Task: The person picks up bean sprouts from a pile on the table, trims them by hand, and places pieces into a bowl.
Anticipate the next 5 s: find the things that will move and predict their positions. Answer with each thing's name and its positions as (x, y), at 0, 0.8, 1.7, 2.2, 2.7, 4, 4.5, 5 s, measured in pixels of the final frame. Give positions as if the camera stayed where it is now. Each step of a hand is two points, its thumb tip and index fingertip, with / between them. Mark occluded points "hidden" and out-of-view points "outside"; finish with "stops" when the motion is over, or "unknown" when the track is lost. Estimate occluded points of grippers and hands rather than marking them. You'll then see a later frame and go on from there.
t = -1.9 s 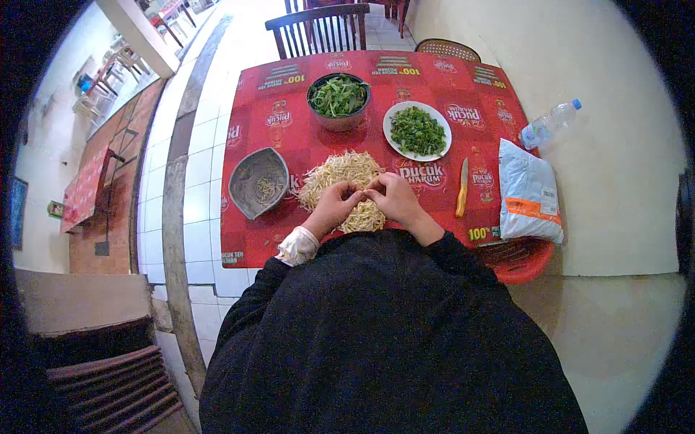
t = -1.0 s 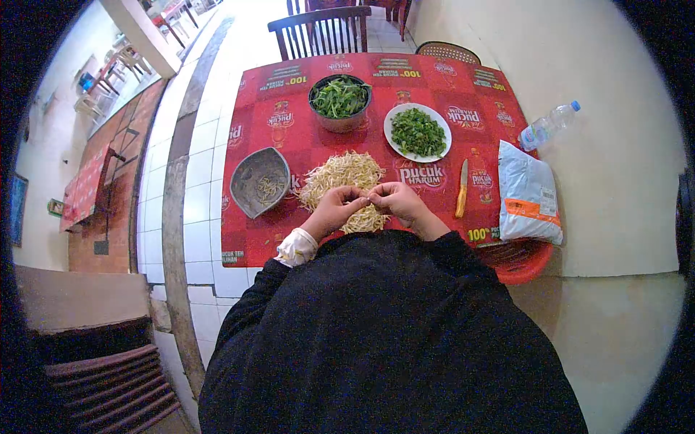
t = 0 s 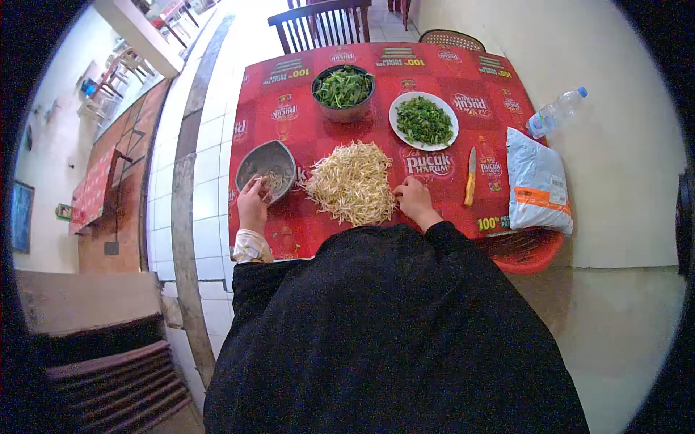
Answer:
bean sprout: hidden (343, 186) (275, 177) hidden hidden hidden hidden hidden
bean sprout: hidden hidden hidden (372, 194) (340, 192) (337, 209) (312, 187) (262, 179)
left hand: (258, 180)/(258, 175) (336, 192)/(335, 182) (277, 176)/(277, 180) (276, 180)/(271, 173) (332, 191)/(335, 181) (334, 213)/(335, 212) (312, 187)/(314, 188) (265, 178)/(261, 180)
right hand: (400, 197)/(398, 192) (350, 187)/(355, 169) (422, 172)/(429, 161) (372, 199)/(375, 195) (347, 196)/(354, 192) (338, 213)/(344, 213) (401, 169)/(403, 170) (359, 197)/(364, 195)

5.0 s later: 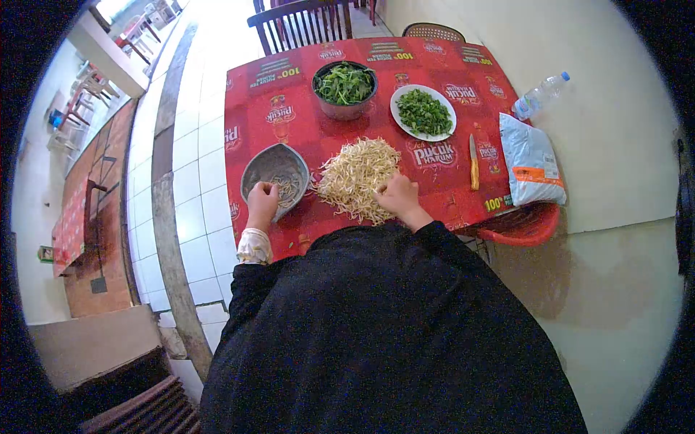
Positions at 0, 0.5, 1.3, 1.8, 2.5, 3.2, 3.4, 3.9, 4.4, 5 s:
bean sprout: hidden (372, 192) (362, 186) (366, 185) (351, 185) (287, 183) hidden hidden hidden hidden
left hand: (276, 185)/(271, 188) (347, 197)/(346, 192) (365, 188)/(364, 185) (366, 190)/(361, 188) (352, 185)/(349, 182) (288, 183)/(281, 175) (301, 180)/(297, 172) (341, 191)/(338, 187) (343, 193)/(342, 189) (368, 183)/(366, 177)
right hand: (381, 193)/(385, 191) (374, 195)/(382, 194) (366, 186)/(365, 188) (371, 185)/(375, 185) (397, 169)/(397, 174) (375, 189)/(379, 187) (374, 186)/(378, 186) (377, 191)/(380, 188) (379, 177)/(381, 176) (371, 177)/(374, 177)

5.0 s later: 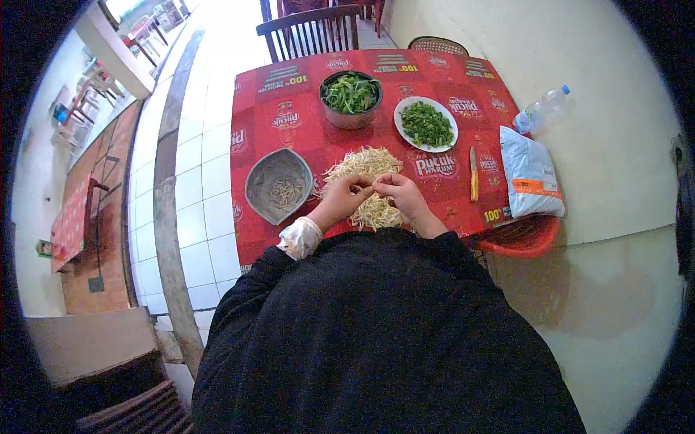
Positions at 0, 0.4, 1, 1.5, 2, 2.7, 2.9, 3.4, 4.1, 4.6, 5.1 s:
bean sprout: (372, 187) (375, 201) (287, 186) hidden hidden hidden hidden hidden hidden hidden hidden
bean sprout: hidden hidden hidden hidden hidden hidden hidden (399, 199) (374, 201) (381, 200) (348, 181)
left hand: (372, 191)/(370, 185) (372, 203)/(369, 202) (286, 185)/(282, 183) (290, 190)/(282, 183) (293, 189)/(287, 182) (305, 193)/(303, 186) (300, 195)/(297, 188) (332, 198)/(330, 190) (370, 199)/(370, 201) (375, 198)/(374, 199) (347, 176)/(351, 180)
right hand: (376, 185)/(378, 185) (379, 200)/(381, 201) (418, 184)/(430, 171) (390, 195)/(394, 180) (372, 174)/(375, 164) (363, 196)/(355, 186) (390, 187)/(388, 179) (400, 203)/(403, 201) (383, 208)/(384, 204) (388, 204)/(389, 203) (429, 179)/(427, 185)

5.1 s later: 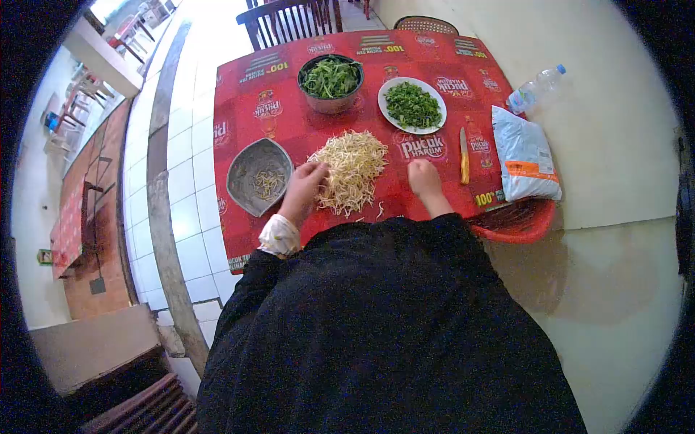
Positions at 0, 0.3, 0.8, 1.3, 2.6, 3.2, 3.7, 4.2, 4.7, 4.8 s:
bean sprout: (326, 168) (260, 174) hidden hidden hidden hidden hidden hidden hidden hidden
bean sprout: (380, 209) (380, 209) (377, 205) (355, 186) (341, 175) (260, 178) hidden hidden hidden hidden
left hand: (324, 164)/(329, 167) (256, 171)/(259, 173) (279, 179)/(280, 177) (351, 187)/(349, 185) (341, 172)/(344, 179) (260, 172)/(256, 169) (350, 168)/(347, 154) (358, 184)/(353, 185) (358, 186)/(356, 187) (359, 188)/(357, 190)
right hand: (413, 162)/(412, 169) (405, 185)/(404, 176) (380, 205)/(383, 203) (360, 190)/(362, 189) (380, 172)/(380, 179) (422, 161)/(417, 162) (374, 172)/(374, 154) (363, 187)/(364, 160) (369, 187)/(367, 167) (368, 191)/(367, 171)

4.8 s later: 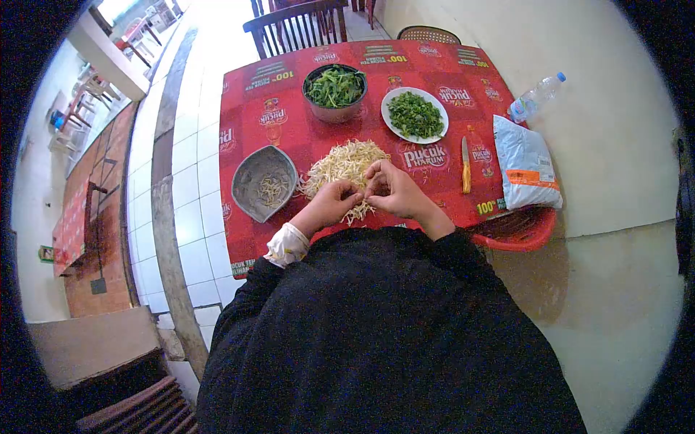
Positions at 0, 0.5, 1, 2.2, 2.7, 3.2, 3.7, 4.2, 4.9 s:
bean sprout: (364, 195) (342, 185) (261, 186) hidden hidden hidden hidden hidden hidden
bean sprout: hidden hidden hidden (353, 185) (352, 188) (272, 182) hidden hidden hidden
bean sprout: hidden hidden hidden hidden hidden hidden (369, 195) (351, 191) (352, 191)
left hand: (361, 196)/(359, 198) (341, 186)/(339, 189) (261, 185)/(255, 181) (351, 189)/(352, 185) (350, 191)/(348, 187) (274, 181)/(271, 180) (279, 183)/(277, 178) (348, 187)/(356, 191) (348, 192)/(346, 191)
right hand: (370, 198)/(369, 178) (388, 175)/(389, 161) (388, 201)/(389, 194) (357, 187)/(357, 184) (355, 189)/(359, 182) (414, 172)/(414, 166) (372, 195)/(372, 191) (358, 196)/(359, 189) (361, 189)/(364, 188)

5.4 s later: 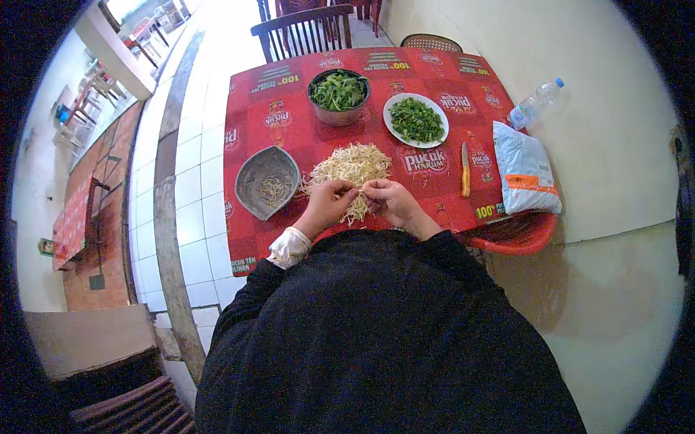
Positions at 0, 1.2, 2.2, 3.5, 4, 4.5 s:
left hand: (356, 192)/(353, 189) (291, 180)/(286, 170) unknown
right hand: (368, 187)/(366, 190) (373, 196)/(372, 190) (413, 188)/(390, 101) unknown

